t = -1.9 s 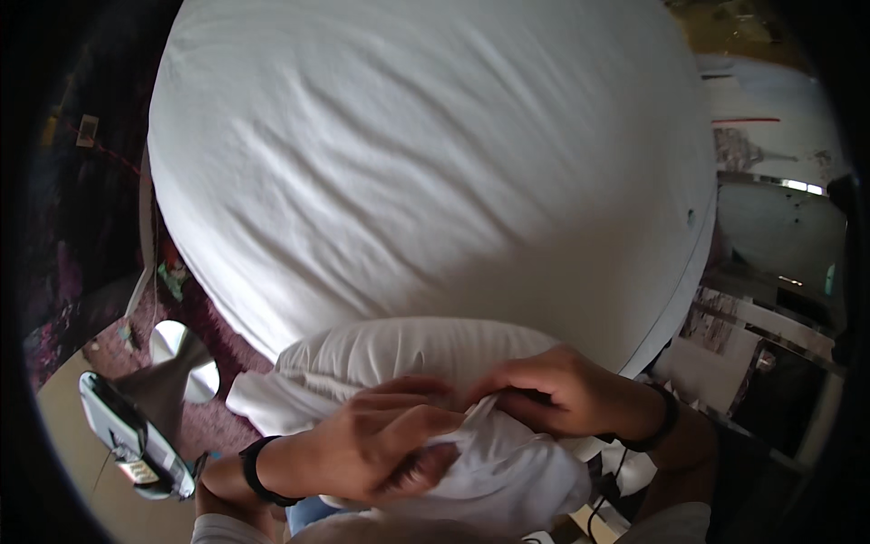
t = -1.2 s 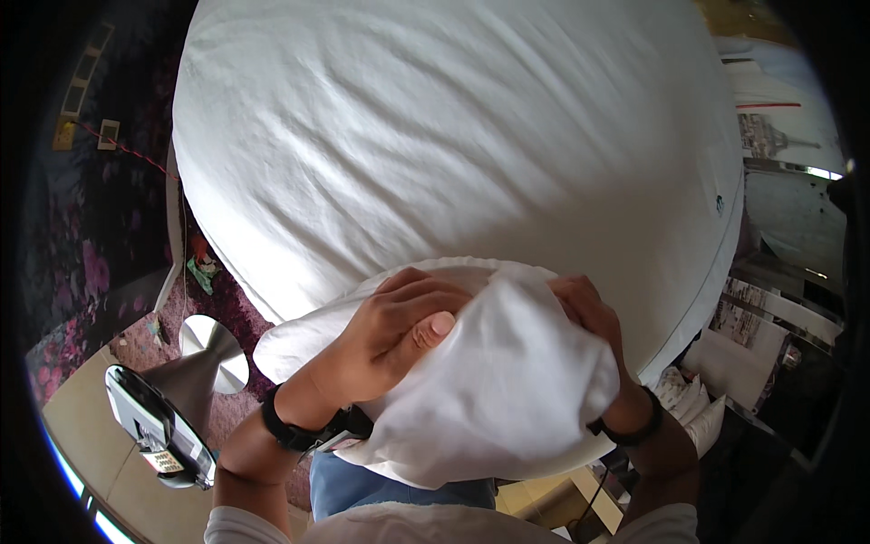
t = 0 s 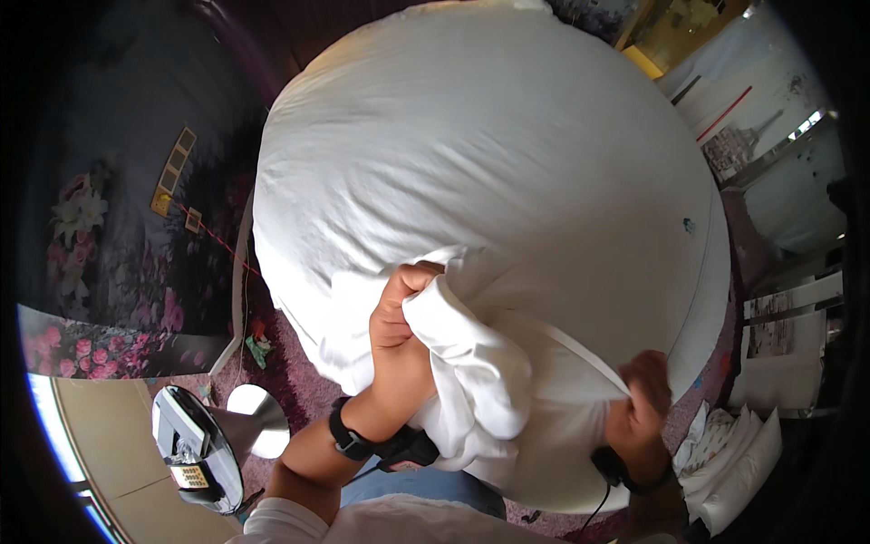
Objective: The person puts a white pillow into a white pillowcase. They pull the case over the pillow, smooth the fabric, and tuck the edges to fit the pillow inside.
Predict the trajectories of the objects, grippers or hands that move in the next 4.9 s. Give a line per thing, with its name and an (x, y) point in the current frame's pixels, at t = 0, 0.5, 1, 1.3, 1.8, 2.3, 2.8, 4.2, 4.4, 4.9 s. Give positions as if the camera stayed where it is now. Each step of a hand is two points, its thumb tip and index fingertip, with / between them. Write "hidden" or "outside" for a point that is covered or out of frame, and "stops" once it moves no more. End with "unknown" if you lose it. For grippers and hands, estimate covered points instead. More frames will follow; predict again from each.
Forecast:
white pillow: (557, 408) (471, 375) (388, 369) (400, 373) (382, 360) (384, 367) (406, 377) (415, 333) (421, 287) (403, 299)
white pillowcase: (449, 354) (376, 339) (323, 332) (322, 344) (323, 341) (335, 338) (345, 336) (347, 295) (360, 263) (347, 259)
left hand: (465, 320)/(441, 294) (354, 349)/(339, 342) (342, 380)/(322, 363) (346, 392)/(339, 381) (357, 372)/(346, 353) (370, 374)/(368, 358) (371, 391)/(362, 384) (384, 315)/(391, 296) (405, 328)/(407, 304) (370, 300)/(360, 274)
right hand: (622, 389)/(618, 385) (453, 434)/(445, 426) (380, 369)/(359, 346) (378, 391)/(364, 370) (382, 300)/(363, 291) (393, 312)/(381, 308) (413, 319)/(405, 319) (430, 290)/(423, 286) (444, 266)/(440, 260) (402, 300)/(393, 292)

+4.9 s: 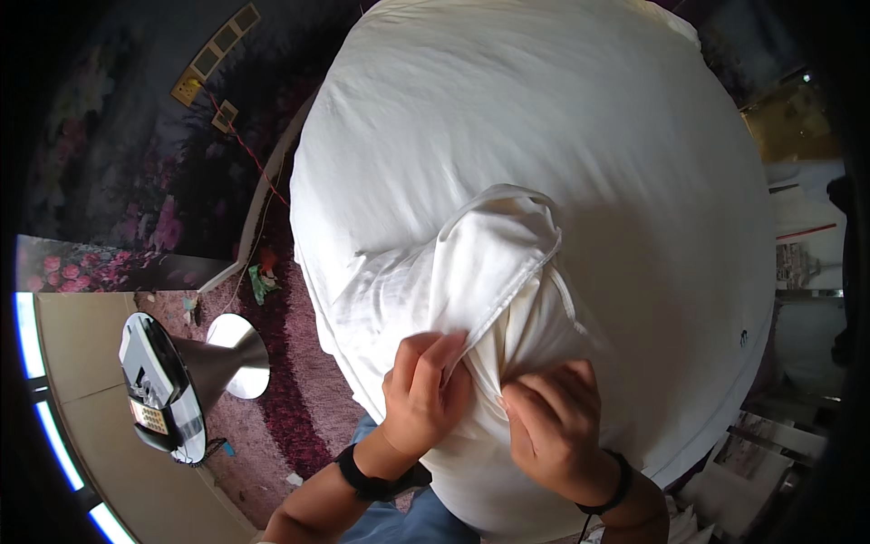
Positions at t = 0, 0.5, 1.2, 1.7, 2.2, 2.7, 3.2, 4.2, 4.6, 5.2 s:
white pillow: (517, 401) (551, 400) (562, 394) (535, 417) (534, 422) (493, 489) (493, 469) (473, 452) (479, 470) (469, 447)
white pillowcase: (442, 292) (472, 278) (505, 274) (478, 290) (452, 326) (448, 373) (458, 347) (436, 328) (443, 350) (452, 317)
left hand: (453, 360)/(458, 331) (523, 348)/(541, 322) (519, 350)/(543, 330) (497, 374)/(504, 349) (434, 442)/(448, 443) (388, 453)/(395, 453) (441, 444)/(426, 415) (400, 389)/(402, 373) (405, 460)/(404, 448) (439, 348)/(430, 293)
right hand: (512, 400)/(509, 391) (597, 305)/(599, 295) (565, 382)/(568, 367) (541, 371)/(541, 359) (526, 313)/(518, 296) (558, 447)/(560, 444) (513, 405)/(515, 399) (532, 402)/(527, 392) (540, 438)/(542, 431) (518, 361)/(512, 339)

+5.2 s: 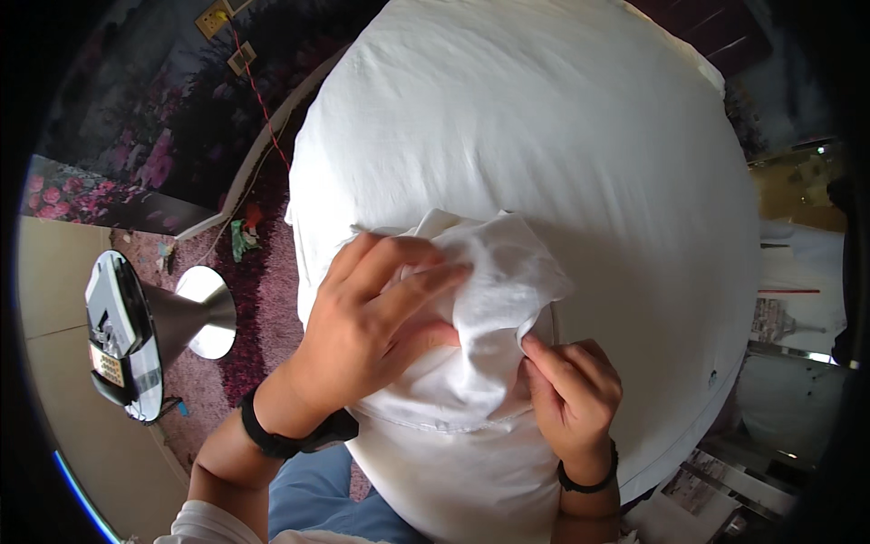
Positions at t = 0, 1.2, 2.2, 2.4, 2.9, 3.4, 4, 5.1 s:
white pillow: (469, 449) (467, 439) (461, 459) (450, 455) (462, 462) (434, 448) (449, 443) (422, 430)
white pillowcase: (469, 306) (446, 288) (453, 328) (437, 328) (445, 352) (411, 319) (431, 334) (420, 322)
left hand: (450, 338)/(454, 276) (522, 319)/(501, 307) (372, 443)/(390, 438) (360, 445)/(377, 443) (380, 491)/(380, 486) (358, 421)/(354, 397) (390, 461)/(401, 451) (371, 431)/(373, 419)
right hand: (526, 363)/(529, 339) (534, 350)/(537, 344) (521, 437)/(531, 408) (510, 410)/(510, 395) (523, 466)/(520, 451) (473, 416)/(467, 391) (544, 413)/(538, 407) (437, 395)/(424, 381)

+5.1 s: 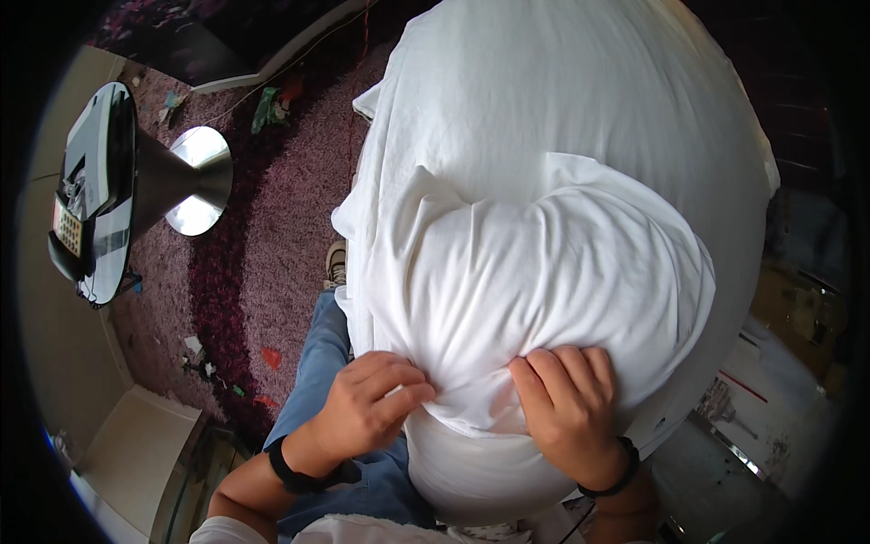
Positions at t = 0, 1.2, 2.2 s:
white pillow: (496, 415) (464, 383) (450, 370)
white pillowcase: (530, 292) (504, 257) (488, 227)
left hand: (413, 398)/(428, 387) (413, 278)/(412, 253) (459, 313)/(447, 302)
right hand: (529, 381)/(524, 363) (453, 294)/(445, 277) (466, 296)/(434, 246)

